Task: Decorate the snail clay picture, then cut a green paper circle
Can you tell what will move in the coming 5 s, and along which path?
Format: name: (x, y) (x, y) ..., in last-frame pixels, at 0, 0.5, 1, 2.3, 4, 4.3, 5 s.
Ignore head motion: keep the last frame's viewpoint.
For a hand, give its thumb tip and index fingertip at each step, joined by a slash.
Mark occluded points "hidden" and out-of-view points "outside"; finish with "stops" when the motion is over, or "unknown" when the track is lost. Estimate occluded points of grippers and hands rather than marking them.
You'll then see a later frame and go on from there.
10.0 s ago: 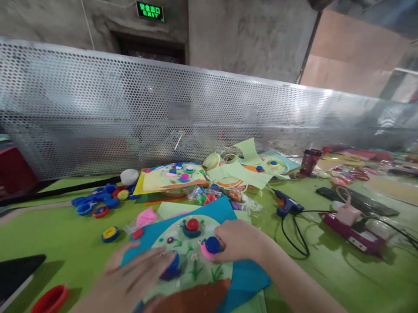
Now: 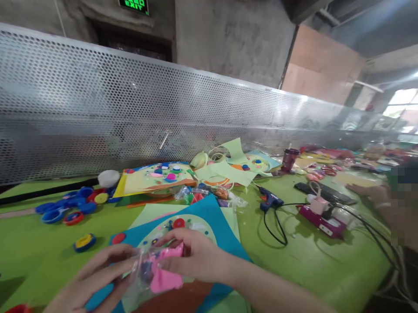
pink clay in clear plastic bag: (160, 270) (166, 267) (159, 267) (156, 283) outside (209, 197) (200, 214)
right hand: (156, 273)/(153, 252) outside/(154, 240) (152, 311)/(152, 241) (154, 284)/(144, 269) (160, 302)/outside (218, 180)/(215, 193) (199, 218)/(197, 196)

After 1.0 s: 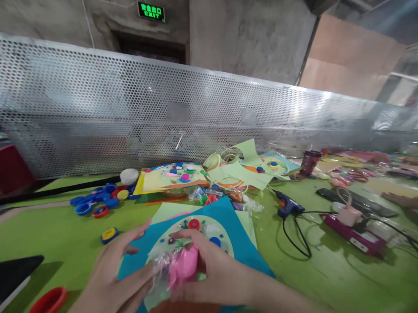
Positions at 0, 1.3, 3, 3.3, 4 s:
pink clay in clear plastic bag: (179, 266) (177, 283) outside (225, 198) (215, 215)
right hand: (173, 310)/(171, 240) (175, 283)/(165, 266) (182, 303)/outside (234, 182)/(231, 195) (213, 219)/(211, 197)

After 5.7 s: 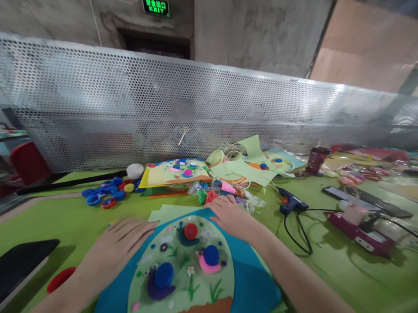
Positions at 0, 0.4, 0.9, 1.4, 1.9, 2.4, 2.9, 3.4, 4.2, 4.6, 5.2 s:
snail clay picture on blue paper: (184, 270) (189, 273) (189, 270) (188, 270) (191, 270) (189, 273) (189, 288) (190, 282) (193, 277) (198, 282) (195, 281)
right hand: (212, 217)/(204, 209) (218, 219)/(196, 219) (215, 229)/(188, 225) (212, 235)/(194, 236) (224, 213)/(205, 213) (219, 214)/(206, 214) (211, 222)/(211, 217) (234, 220)/(235, 221) (231, 219)/(233, 218) (234, 220)/(233, 221) (231, 213)/(233, 219)

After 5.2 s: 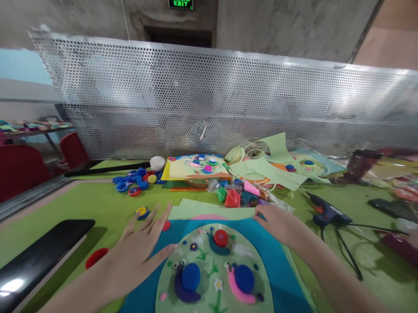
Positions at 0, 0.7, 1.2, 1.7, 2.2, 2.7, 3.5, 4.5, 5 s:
snail clay picture on blue paper: (216, 280) (214, 269) (211, 273) (208, 270) stops
green clay in clear plastic bag: (219, 192) (215, 189) (211, 187) (204, 253) (208, 267) (208, 271) (245, 208) (240, 211) (240, 211)
left hand: (170, 240)/(170, 206) (170, 238)/(170, 212) (181, 237)/(182, 208) (175, 256)/(187, 239) (187, 263)/(190, 221) (188, 266)/(187, 222) (180, 236)/(173, 209) (195, 267)/(187, 218) unknown
right hand: (255, 215)/(257, 221) (214, 195)/(215, 187) (217, 194)/(208, 181) (217, 259)/(199, 234) (211, 274)/(199, 243) (206, 277)/(197, 242) (240, 215)/(234, 199) (218, 249)/(209, 233) (215, 256)/(206, 238)

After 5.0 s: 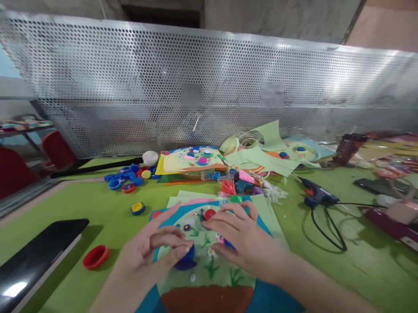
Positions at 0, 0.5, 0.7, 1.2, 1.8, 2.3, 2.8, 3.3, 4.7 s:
right hand: (213, 243)/(203, 227) (215, 240)/(205, 225) (212, 249)/(204, 228) (193, 291)/(193, 232) (204, 264)/(199, 212) (203, 271)/(196, 220) (202, 272)/(192, 231) (206, 272)/(193, 240) (218, 281)/(210, 257)

